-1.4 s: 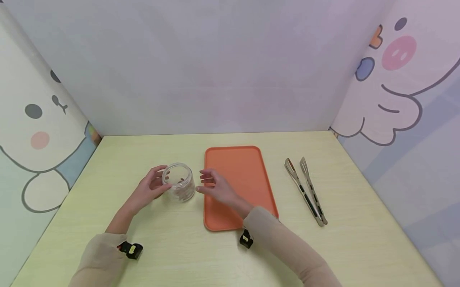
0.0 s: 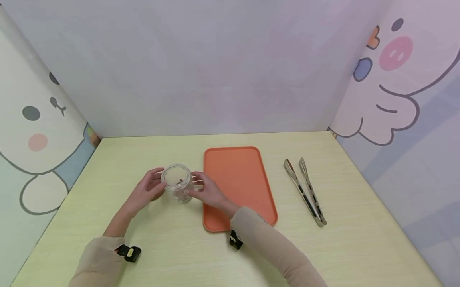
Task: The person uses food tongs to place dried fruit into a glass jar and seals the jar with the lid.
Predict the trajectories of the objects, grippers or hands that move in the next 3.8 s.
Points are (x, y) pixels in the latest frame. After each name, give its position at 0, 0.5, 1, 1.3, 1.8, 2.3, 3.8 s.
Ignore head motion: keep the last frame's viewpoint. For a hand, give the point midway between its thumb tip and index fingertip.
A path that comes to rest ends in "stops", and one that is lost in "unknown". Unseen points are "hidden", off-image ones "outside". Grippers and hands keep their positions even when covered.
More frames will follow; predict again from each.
left hand: (162, 177) (135, 174) (142, 187) (144, 189) stops
right hand: (187, 184) (186, 184) (184, 184) (182, 185) (178, 185) (177, 185) (183, 182)

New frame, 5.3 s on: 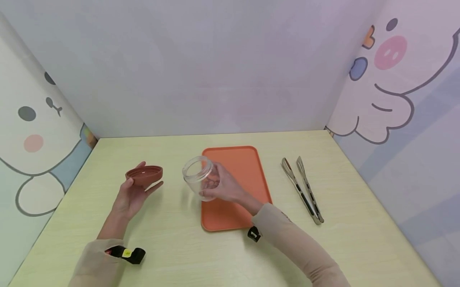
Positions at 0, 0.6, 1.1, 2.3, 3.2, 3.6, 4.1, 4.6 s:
clear glass jar: (201, 179) (204, 183) (208, 187) (212, 189) (213, 190) stops
dark red jar lid: (144, 175) (150, 178) (168, 182) (190, 189) (196, 190) (196, 190) stops
left hand: (137, 170) (143, 174) (165, 178) (189, 186) (194, 187) (195, 187) (197, 188) (198, 192)
right hand: (202, 178) (207, 182) (209, 187) (212, 192) stops

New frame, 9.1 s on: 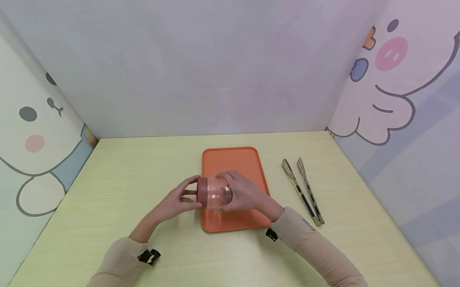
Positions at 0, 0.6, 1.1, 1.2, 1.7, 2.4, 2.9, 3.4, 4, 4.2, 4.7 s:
dark red jar lid: (202, 193) (202, 193) (202, 193) (202, 192) (201, 194) (201, 192) (203, 185) (204, 181) stops
right hand: (216, 195) (216, 196) (216, 196) (216, 196) (215, 196) (216, 195) (219, 190) (221, 186) (219, 184) stops

